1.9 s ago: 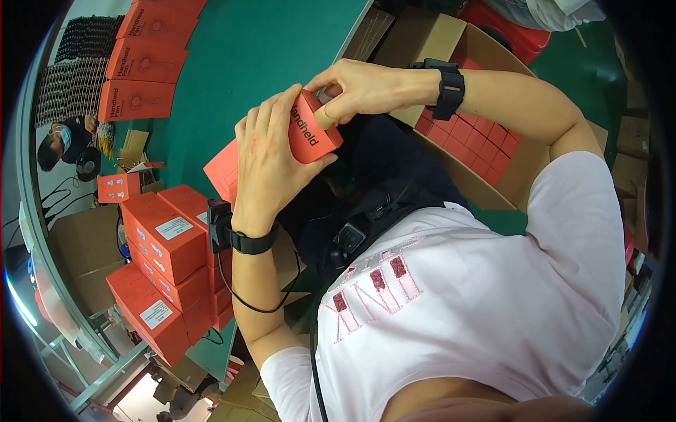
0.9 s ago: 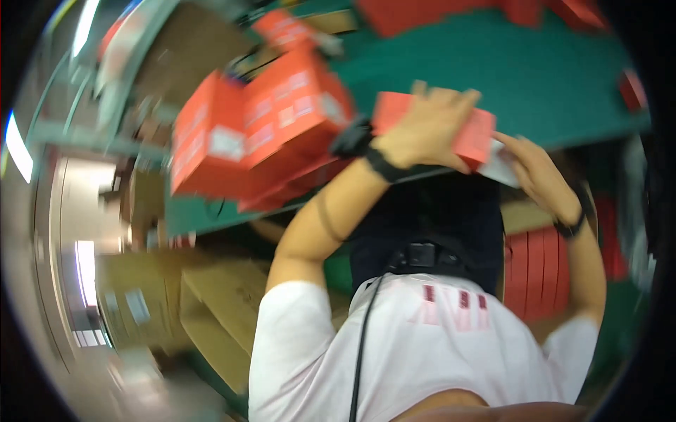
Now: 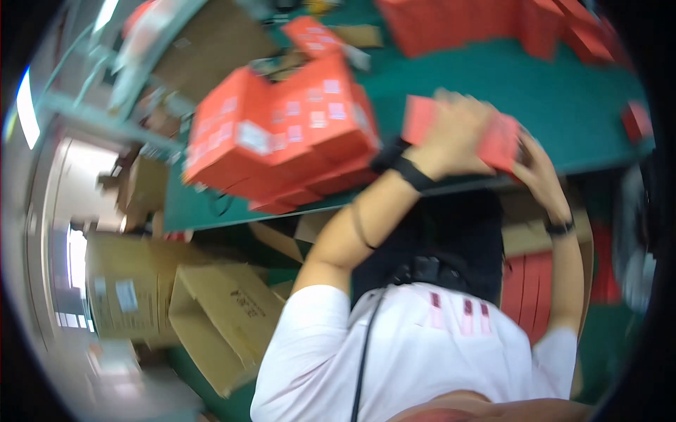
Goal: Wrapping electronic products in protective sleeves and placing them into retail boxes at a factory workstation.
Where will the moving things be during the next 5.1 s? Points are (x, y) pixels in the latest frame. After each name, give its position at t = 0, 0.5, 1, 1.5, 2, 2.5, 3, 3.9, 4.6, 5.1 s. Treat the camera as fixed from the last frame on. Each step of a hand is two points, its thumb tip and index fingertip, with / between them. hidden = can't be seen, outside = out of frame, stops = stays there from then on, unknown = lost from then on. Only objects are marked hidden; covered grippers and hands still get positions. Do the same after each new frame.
red Handheld Fan box: (465, 132) (451, 123) (451, 120) (449, 120) (449, 119) (429, 128) stops
white protective sleeve: hidden (508, 128) (512, 127) (513, 130) (512, 125) (487, 71) (440, 129) (467, 129) (460, 121) (472, 118)
gray handheld fan: hidden hidden hidden hidden hidden hidden (436, 166) (503, 212) (488, 188) (505, 187)
left hand: (488, 170)/(489, 117) (453, 152)/(454, 96) (513, 148)/(510, 98) (513, 150)/(505, 85) (513, 148)/(502, 81) (507, 93)/(473, 42) (400, 66)/(451, 71) (408, 85)/(449, 78) (419, 80)/(436, 74) (485, 123)/(475, 101)
right hand: (505, 156)/(505, 124) (545, 132)/(541, 123) (533, 113)/(538, 116) (526, 115)/(525, 109) (518, 99)/(519, 101) (540, 81)/(537, 61) (529, 202)/(535, 176) (501, 198)/(485, 169) (492, 203)/(479, 175) (493, 203)/(512, 159)

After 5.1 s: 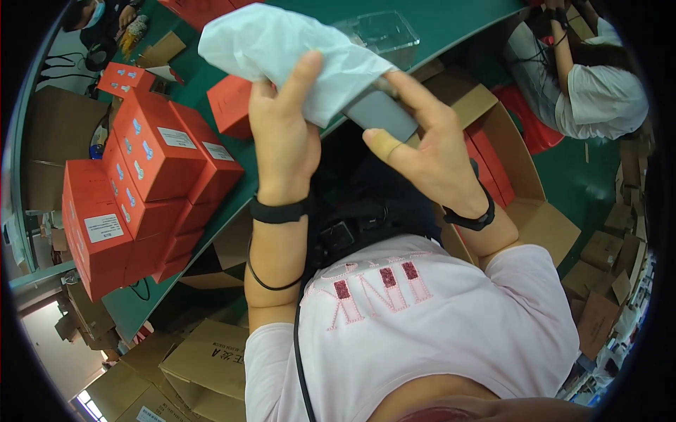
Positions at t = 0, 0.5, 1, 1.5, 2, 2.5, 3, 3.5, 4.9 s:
red Handheld Fan box: (235, 103) (235, 103) (235, 103) (235, 103) (235, 103) (235, 103) (235, 103) (265, 80) (281, 77)
white protective sleeve: (296, 58) (327, 63) (359, 37) (296, 61) (312, 79) (440, 85) (440, 144) (368, 48) (349, 44)
left hand: (312, 54)/(296, 38) (280, 55)/(301, 34) (361, 59)/(363, 44) (309, 52)/(315, 34) (297, 60)/(317, 47) (405, 136)/(389, 104) (394, 153)/(401, 118) (348, 81)/(305, 18) (328, 89)/(298, 33)
right hand: (369, 136)/(370, 76) (391, 101)/(393, 54) (385, 92)/(402, 46) (367, 120)/(386, 44) (381, 115)/(373, 98) (380, 121)/(350, 137) (423, 165)/(373, 117) (359, 51)/(338, 39) (373, 28)/(376, 45)

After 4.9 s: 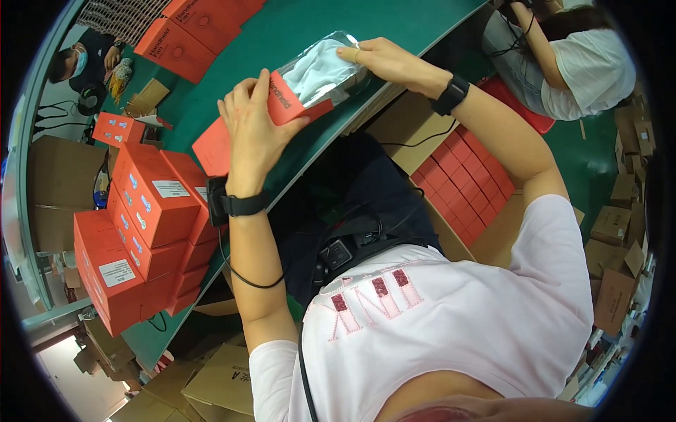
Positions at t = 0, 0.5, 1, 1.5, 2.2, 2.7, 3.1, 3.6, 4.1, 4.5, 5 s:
red Handheld Fan box: (254, 119) (276, 81) (272, 90) (262, 99) (275, 51) outside (140, 83) (140, 83) (140, 83) hidden hidden
red Handheld Fan box: (156, 190) (156, 190) (156, 190) (156, 190) (156, 190) (156, 190) (156, 190) (169, 170) (206, 142) (307, 122) (283, 116)
white protective sleeve: (317, 72) (235, 25) hidden hidden hidden hidden hidden hidden hidden hidden hidden
clear plastic tray: (325, 70) (131, 28) (202, 102) hidden hidden hidden hidden hidden hidden hidden hidden
left hand: (302, 121)/(265, 71) (311, 83)/(205, 47) (293, 81)/(225, 43) (298, 92)/(223, 66) (311, 161)/(252, 131) (293, 210)/(286, 193) (303, 219)/(287, 198) (231, 264)/(212, 218) (241, 231)/(223, 217) (334, 160)/(248, 69) (320, 122)/(288, 57)
right hand: (336, 53)/(344, 66) (283, 4)/outside (298, 56)/outside (275, 79)/(240, 57) (268, 51)/outside outside (141, 112)/(107, 47) (122, 158)/(133, 134) (238, 57)/(226, 59) (299, 93)/(260, 98) (328, 87)/(311, 70)

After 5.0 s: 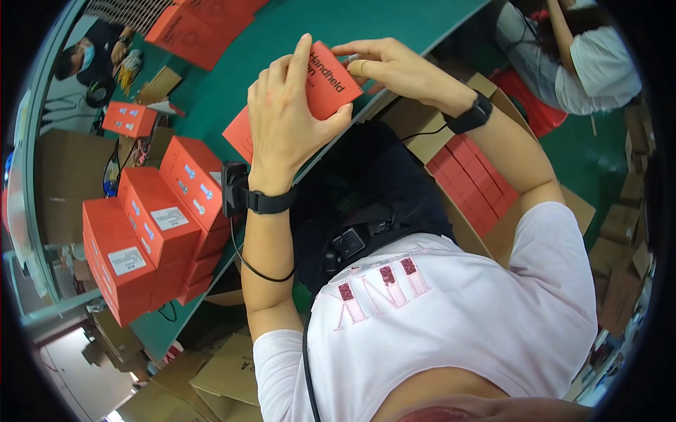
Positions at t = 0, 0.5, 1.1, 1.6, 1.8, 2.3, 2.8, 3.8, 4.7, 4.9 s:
red Handheld Fan box: (301, 100) (313, 99) (326, 116) (324, 125) (326, 123) (319, 115) (327, 83) (298, 106) (265, 101) (259, 103)
white protective sleeve: hidden hidden hidden hidden hidden hidden hidden hidden (338, 54) (326, 46)
clear plastic tray: hidden hidden hidden hidden hidden hidden (375, 87) (353, 84) (345, 63) (345, 63)
left hand: (340, 106)/(308, 41) (354, 111)/(334, 60) (359, 135)/(357, 73) (353, 150)/(359, 87) (353, 151)/(358, 86) (339, 140)/(334, 76) (347, 115)/(299, 36) (326, 128)/(322, 65) (355, 75)/(328, 29) (356, 72)/(327, 31)
right hand: (347, 71)/(330, 55) (359, 80)/(351, 77) (360, 106)/(351, 88) (372, 111)/(352, 104) (376, 114)/(350, 95) (391, 103)/(369, 86) (392, 80)/(364, 79) (341, 99)/(330, 84) (350, 26)/(352, 25) (329, 26)/(328, 22)

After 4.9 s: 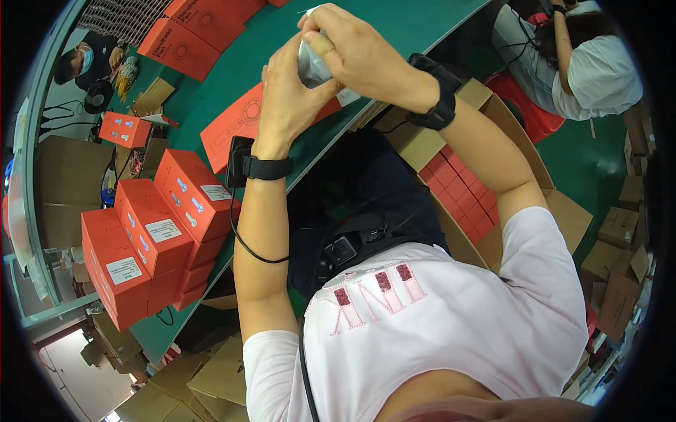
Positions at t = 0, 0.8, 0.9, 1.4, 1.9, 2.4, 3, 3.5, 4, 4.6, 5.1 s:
red Handheld Fan box: (245, 119) (280, 94) stops
white protective sleeve: (314, 58) (234, 94) (243, 108) (224, 121) (228, 130) (217, 125) (262, 99) (305, 79) (290, 101) (274, 114) (392, 198)
gray handheld fan: hidden hidden hidden (324, 145) (335, 168) (307, 155) (362, 140) hidden hidden hidden hidden
left hand: (345, 83)/(316, 41) (150, 93)/(174, 62) (160, 104)/(185, 73) (134, 130)/(159, 89) (180, 134)/(205, 98) (175, 123)/(195, 92) (314, 105)/(268, 82) (255, 106)/(275, 74) (302, 93)/(315, 72) (268, 105)/(278, 85) (349, 200)/(364, 168)
right hand: (315, 39)/(315, 34) (382, 60)/(366, 32) (338, 100)/(316, 89) (295, 168)/(279, 125) (315, 165)/(296, 149) (330, 175)/(301, 144) (329, 148)/(323, 98) (349, 142)/(361, 84) (346, 185)/(357, 82) (333, 132)/(318, 105) (371, 159)/(352, 161)

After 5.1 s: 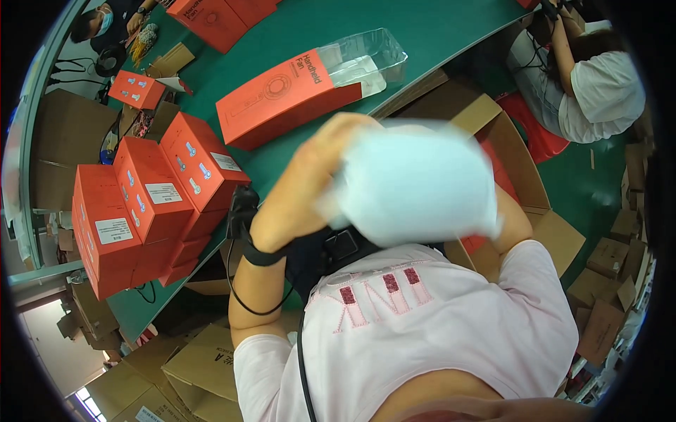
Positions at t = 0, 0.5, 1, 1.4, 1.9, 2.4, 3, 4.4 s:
red Handheld Fan box: (280, 98) (280, 98) (273, 98) (274, 97) (269, 101) (273, 100) (281, 94) (293, 64)
white protective sleeve: (412, 185) (422, 141) (376, 54) (395, 44) (373, 39) (359, 58) (363, 56) hidden
left hand: (369, 181)/(391, 150) (366, 134)/(384, 91) (357, 86)/(322, 33) (346, 85)/(319, 44) (347, 86)/(322, 46) (349, 87)/(324, 46) (333, 105)/(310, 43) (339, 61)/(243, 40)
right hand: (394, 145)/(373, 145) (422, 155)/(385, 114) (382, 60)/(376, 46) (404, 57)/(394, 37) (386, 44)/(364, 24) (351, 48)/(332, 24) (386, 38)/(399, 54) (279, 43)/(259, 25)

